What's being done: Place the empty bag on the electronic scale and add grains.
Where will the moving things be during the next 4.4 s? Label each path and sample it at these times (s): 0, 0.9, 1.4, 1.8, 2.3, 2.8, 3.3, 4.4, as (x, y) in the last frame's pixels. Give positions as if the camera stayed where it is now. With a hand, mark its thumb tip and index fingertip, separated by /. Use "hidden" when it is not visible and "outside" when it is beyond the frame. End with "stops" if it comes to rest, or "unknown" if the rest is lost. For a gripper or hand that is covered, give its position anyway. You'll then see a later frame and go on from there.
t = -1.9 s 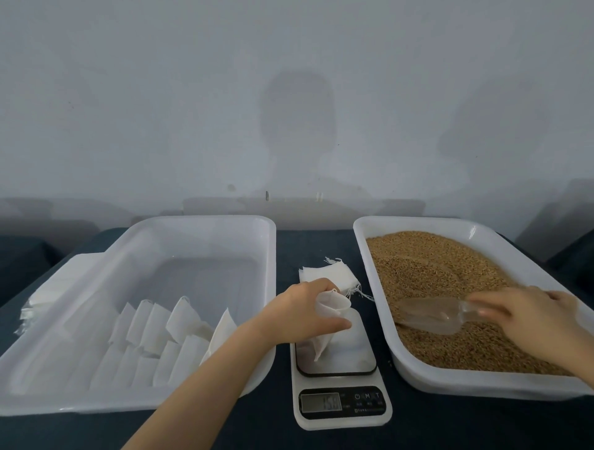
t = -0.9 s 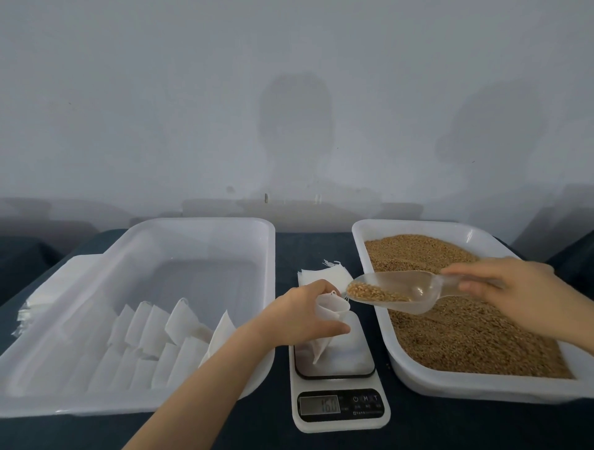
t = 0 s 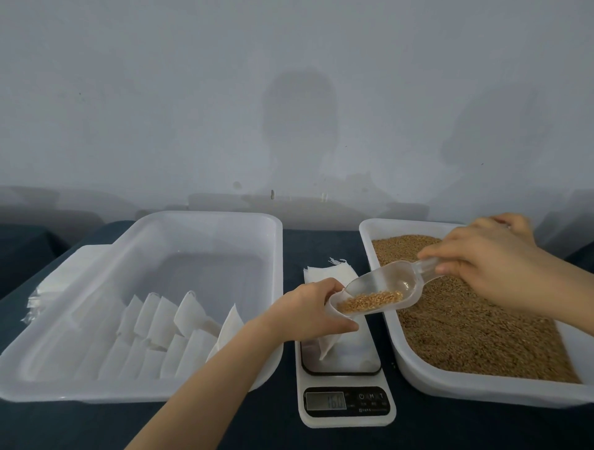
clear plastic scoop: (397, 283) (395, 282) (391, 276) (382, 273) (436, 259) (433, 288) (438, 289) (438, 289)
white drawstring filter bag: (332, 328) (332, 331) (333, 330) (332, 330) (333, 326) (333, 326) (331, 328) (338, 315)
left hand: (359, 323)/(350, 292) (358, 321)/(347, 295) (359, 319)/(346, 294) (358, 316)/(346, 295) (358, 314)/(342, 298) (357, 313)/(343, 297) (350, 322)/(342, 301) (330, 310)/(322, 306)
right hand: (425, 254)/(406, 245) (424, 252)/(404, 243) (452, 273)/(422, 253) (465, 260)/(414, 246) (465, 268)/(460, 257) (453, 295)/(452, 296) (332, 314)/(328, 306) (362, 297)/(353, 285)

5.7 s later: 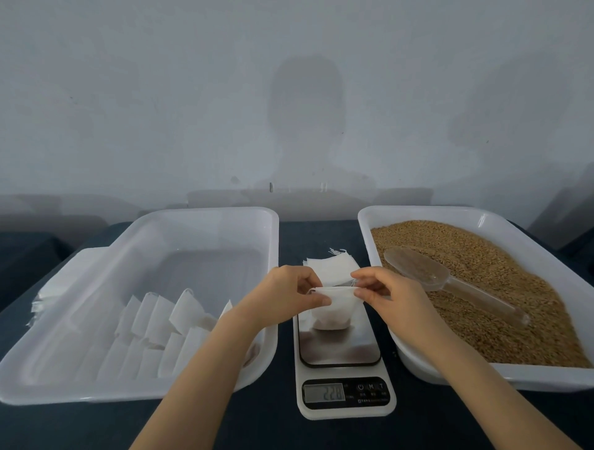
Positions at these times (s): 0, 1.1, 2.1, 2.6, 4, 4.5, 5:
white drawstring filter bag: (332, 308) (339, 310) (200, 331) (202, 313) stops
left hand: (331, 299)/(321, 294) (336, 305)/(328, 298) (206, 308)/(207, 313) (187, 299)/(185, 283) (318, 278)/(326, 293) (302, 247)/(307, 253) (350, 281)/(339, 291)
right hand: (356, 291)/(350, 274) (350, 294)/(348, 296) (371, 271)/(356, 267) (372, 271)/(357, 267) (371, 269)/(366, 248) (359, 285)/(362, 291) (345, 292)/(367, 299)

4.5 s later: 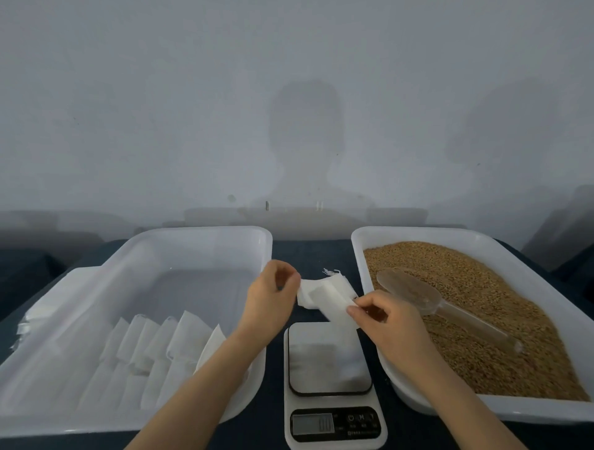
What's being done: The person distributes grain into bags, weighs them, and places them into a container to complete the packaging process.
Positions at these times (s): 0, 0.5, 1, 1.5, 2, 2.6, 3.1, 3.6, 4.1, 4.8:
white drawstring filter bag: (336, 303) (336, 306) (332, 316) (334, 306) (335, 319) (337, 322) (340, 326) (338, 326) (334, 320) (330, 328)
left hand: (293, 270)/(297, 277) (340, 306)/(329, 316) (326, 310)/(323, 321) (331, 323)/(328, 337) (362, 350)/(347, 291) (360, 357)/(342, 282) (350, 358)/(346, 288) (361, 359)/(349, 279) (347, 335)/(346, 306) (350, 346)/(343, 304)
right hand: (349, 310)/(352, 316) (334, 318)/(357, 325) (333, 314)/(345, 324) (348, 319)/(333, 315) (339, 321)/(341, 328) (341, 309)/(355, 339) (348, 315)/(374, 338) (346, 326)/(335, 328) (337, 310)/(349, 327) (450, 316)/(456, 316)

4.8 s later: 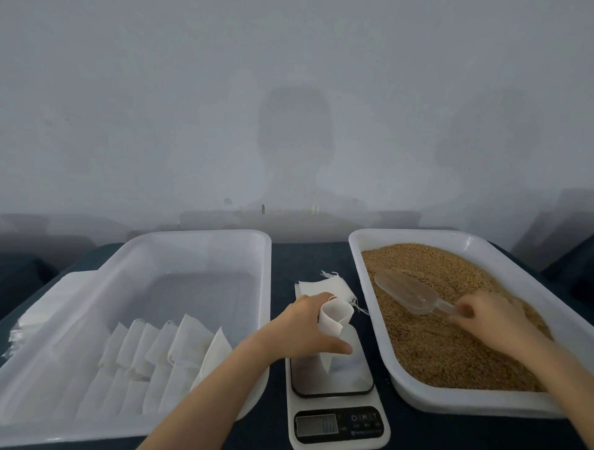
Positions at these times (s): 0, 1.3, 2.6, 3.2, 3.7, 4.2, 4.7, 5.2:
clear plastic scoop: (423, 299) (441, 298) (395, 293) (397, 302) (388, 301) stops
white drawstring filter bag: (332, 329) (332, 331) (331, 332) (329, 335) (325, 341) (325, 346) (328, 353) (329, 352)
right hand: (447, 316)/(453, 316) (457, 309)/(454, 301) (424, 289)/(407, 273) (421, 287)/(405, 279) (409, 277)/(398, 275) (407, 274)/(393, 266) (407, 274)/(392, 263) (407, 279)/(391, 263)

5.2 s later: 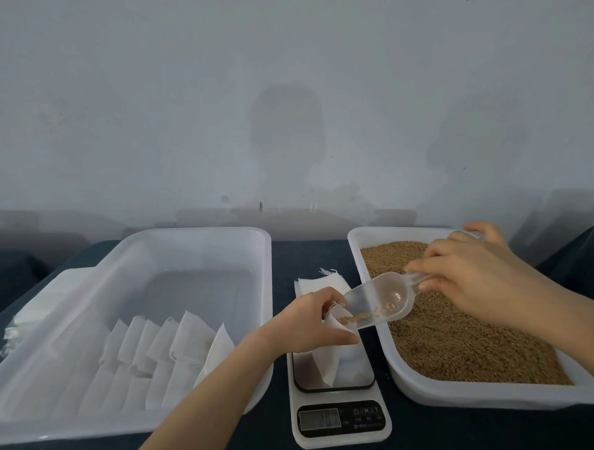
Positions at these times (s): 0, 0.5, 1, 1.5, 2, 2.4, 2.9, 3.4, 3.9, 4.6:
clear plastic scoop: (391, 295) (387, 294) (386, 296) (382, 287) (417, 252) (443, 306) (449, 310) (452, 300) (397, 285) (383, 284)
white drawstring filter bag: (331, 347) (332, 346) (332, 346) (332, 340) (330, 333) stops
left hand: (360, 337)/(352, 307) (357, 340)/(352, 300) (324, 298)/(337, 297) (318, 308)/(335, 298) (316, 303)/(329, 290) (314, 303)/(328, 291) (314, 303)/(328, 291) (317, 300)/(329, 299) stops
right hand: (409, 275)/(393, 259) (408, 278)/(392, 261) (413, 290)/(399, 274) (431, 281)/(405, 262) (456, 264)/(451, 246) (468, 304)/(448, 293) (467, 307)/(458, 295) (474, 304)/(461, 287) (423, 273)/(406, 260) (403, 265)/(385, 253)

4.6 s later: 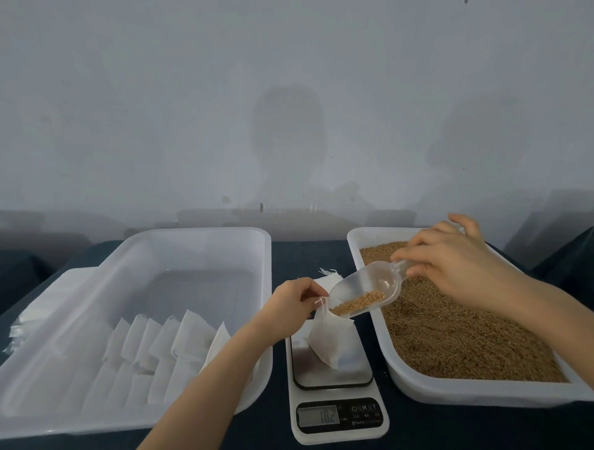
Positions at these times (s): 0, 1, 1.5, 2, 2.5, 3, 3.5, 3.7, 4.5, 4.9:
clear plastic scoop: (381, 283) (406, 287) (441, 303) stops
white drawstring filter bag: (330, 334) (331, 331) (333, 322) (330, 322) (335, 316) (331, 323) stops
left hand: (318, 296)/(328, 297) (317, 295)/(325, 296) (315, 293)/(321, 292) (311, 294)/(322, 285) (309, 305)/(319, 305) (299, 288)/(307, 294) (316, 304)/(312, 312) stops
right hand: (400, 264)/(383, 253) (434, 289)/(421, 275) (456, 310)/(458, 306) (344, 300)/(343, 302) (348, 298)/(347, 298) (348, 304)/(346, 303) (353, 304)/(350, 305) (353, 304)/(348, 303) stops

